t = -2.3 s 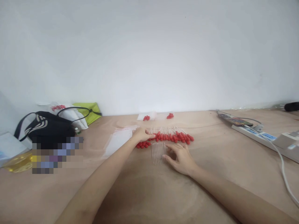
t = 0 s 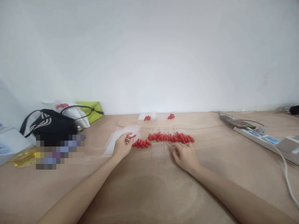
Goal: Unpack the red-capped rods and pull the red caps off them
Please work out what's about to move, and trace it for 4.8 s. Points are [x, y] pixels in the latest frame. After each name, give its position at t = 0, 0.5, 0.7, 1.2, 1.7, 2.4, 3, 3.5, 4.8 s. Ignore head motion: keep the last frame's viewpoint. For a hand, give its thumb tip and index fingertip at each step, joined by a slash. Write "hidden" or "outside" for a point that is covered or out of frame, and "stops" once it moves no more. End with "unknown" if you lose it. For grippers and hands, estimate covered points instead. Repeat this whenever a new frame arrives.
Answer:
red rubber cap: [134, 136] [135, 142] hidden hidden hidden hidden hidden hidden hidden
red rubber cap: hidden hidden hidden hidden hidden [160, 154] [160, 160] [145, 148] hidden
clear glass rod: hidden hidden hidden hidden hidden [166, 154] [166, 160] [171, 150] hidden
left hand: [133, 138]/[133, 134] [135, 137]/[133, 136] [142, 137]/[140, 137] [160, 131]/[156, 133] unknown
right hand: [176, 150]/[171, 148] [167, 154]/[168, 151] [165, 157]/[167, 151] [170, 151]/[166, 149] [172, 150]/[169, 144] [168, 155]/[165, 155] [170, 160]/[169, 161] [175, 150]/[173, 153] [168, 152]/[168, 148]

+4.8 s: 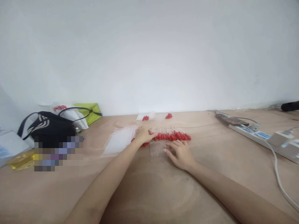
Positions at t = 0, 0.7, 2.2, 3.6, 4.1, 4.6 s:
red rubber cap: hidden [150, 142] [157, 157] [137, 143] hidden hidden
clear glass rod: hidden [157, 137] [163, 157] [167, 150] hidden hidden
left hand: [157, 134]/[152, 137] [153, 141]/[151, 142] [157, 156]/[156, 158] [139, 138]/[136, 135] unknown
right hand: [165, 151]/[166, 146] [170, 148]/[173, 133] [169, 157]/[167, 160] [168, 147]/[168, 149] [174, 143]/[171, 143] [175, 144]/[175, 135]

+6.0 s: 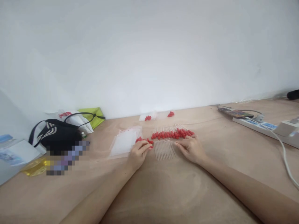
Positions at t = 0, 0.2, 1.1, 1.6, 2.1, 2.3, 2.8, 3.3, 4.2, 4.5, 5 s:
red rubber cap: [150, 148] [142, 136] hidden hidden hidden hidden hidden hidden hidden hidden hidden
red rubber cap: hidden hidden hidden [152, 136] [156, 145] [161, 149] [163, 154] [146, 139] hidden hidden hidden
clear glass rod: hidden hidden hidden hidden [164, 145] [168, 149] [169, 154] [175, 140] [173, 149] hidden hidden
left hand: [148, 147]/[151, 146] [141, 139]/[144, 135] [151, 134]/[147, 136] [153, 134]/[150, 136] [154, 146]/[155, 147] [159, 151]/[159, 151] [164, 155]/[163, 155] [144, 143]/[147, 140] [141, 136]/[140, 133] [154, 135]/[152, 135] [162, 132]/[159, 134]
right hand: [179, 144]/[177, 146] [181, 144]/[177, 141] [173, 146]/[172, 142] [175, 144]/[174, 142] [175, 147]/[177, 131] [172, 152]/[170, 145] [173, 154]/[174, 157] [181, 142]/[178, 143] [173, 152]/[175, 147] [177, 144]/[176, 143] [181, 141]/[179, 138]

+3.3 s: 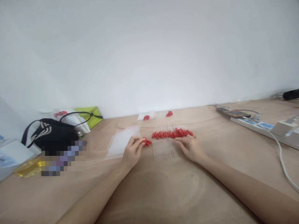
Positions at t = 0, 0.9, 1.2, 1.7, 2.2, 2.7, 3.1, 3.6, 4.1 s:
clear glass rod: [173, 140] [171, 149] hidden hidden hidden hidden hidden hidden hidden
red rubber cap: hidden hidden hidden [159, 131] [162, 150] [162, 154] [163, 155] [148, 140] [134, 134]
clear glass rod: hidden hidden hidden [162, 127] [168, 150] [168, 155] [168, 155] [176, 137] [176, 144]
left hand: [142, 143]/[145, 140] [139, 136]/[138, 133] [152, 134]/[150, 134] [160, 131]/[157, 134] [159, 151]/[158, 152] [164, 155]/[161, 157] [163, 155]/[161, 159] [146, 142]/[149, 139] [134, 136]/[131, 133]
right hand: [179, 142]/[176, 143] [171, 151]/[173, 147] [175, 144]/[174, 142] [179, 141]/[177, 138] [170, 153]/[168, 150] [170, 155]/[170, 158] [171, 155]/[172, 159] [182, 140]/[180, 142] [181, 147]/[179, 148]

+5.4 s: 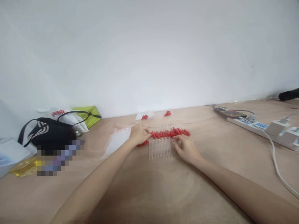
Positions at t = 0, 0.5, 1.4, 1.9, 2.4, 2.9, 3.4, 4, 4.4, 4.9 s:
red rubber cap: hidden [153, 133] [156, 151] [158, 156] [155, 156] [126, 136] hidden hidden hidden hidden
clear glass rod: hidden hidden [163, 151] [163, 156] [162, 156] [176, 141] [170, 148] hidden hidden hidden
left hand: [149, 134]/[148, 135] [154, 134]/[151, 138] [157, 154]/[158, 148] [157, 156]/[156, 158] [149, 151]/[150, 154] [127, 138]/[126, 133] [128, 136]/[128, 137] [155, 135]/[154, 137] [170, 134]/[166, 134] [153, 150]/[153, 149]
right hand: [176, 144]/[174, 140] [180, 140]/[177, 137] [165, 153]/[162, 152] [166, 156]/[166, 158] [169, 154]/[169, 156] [182, 143]/[178, 142] [171, 146]/[173, 145] [178, 140]/[178, 141] [182, 138]/[180, 139] [171, 149]/[170, 135]

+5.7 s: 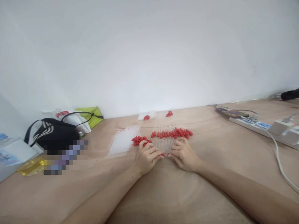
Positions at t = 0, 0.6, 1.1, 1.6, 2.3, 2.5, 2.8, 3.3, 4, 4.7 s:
red rubber cap: [162, 155] [142, 142] [133, 134] hidden hidden hidden [133, 136] [133, 136] hidden hidden
clear glass rod: [167, 155] [174, 140] [177, 143] [175, 149] hidden hidden hidden hidden hidden hidden
red rubber cap: hidden hidden hidden hidden hidden [147, 127] [157, 149] [164, 155] [142, 139] hidden
clear glass rod: hidden hidden hidden hidden hidden [150, 120] [166, 151] [168, 155] [181, 140] [178, 147]
left hand: [163, 156]/[164, 154] [140, 143]/[143, 141] [132, 137]/[131, 133] [136, 135]/[136, 134] unknown
right hand: [169, 155]/[169, 158] [179, 141]/[177, 143] [183, 144]/[180, 142] [177, 146]/[176, 145] [182, 138]/[179, 137] [182, 138]/[179, 135] [172, 152]/[171, 140] [170, 157]/[168, 157] [185, 141]/[181, 141] [182, 146]/[179, 144]

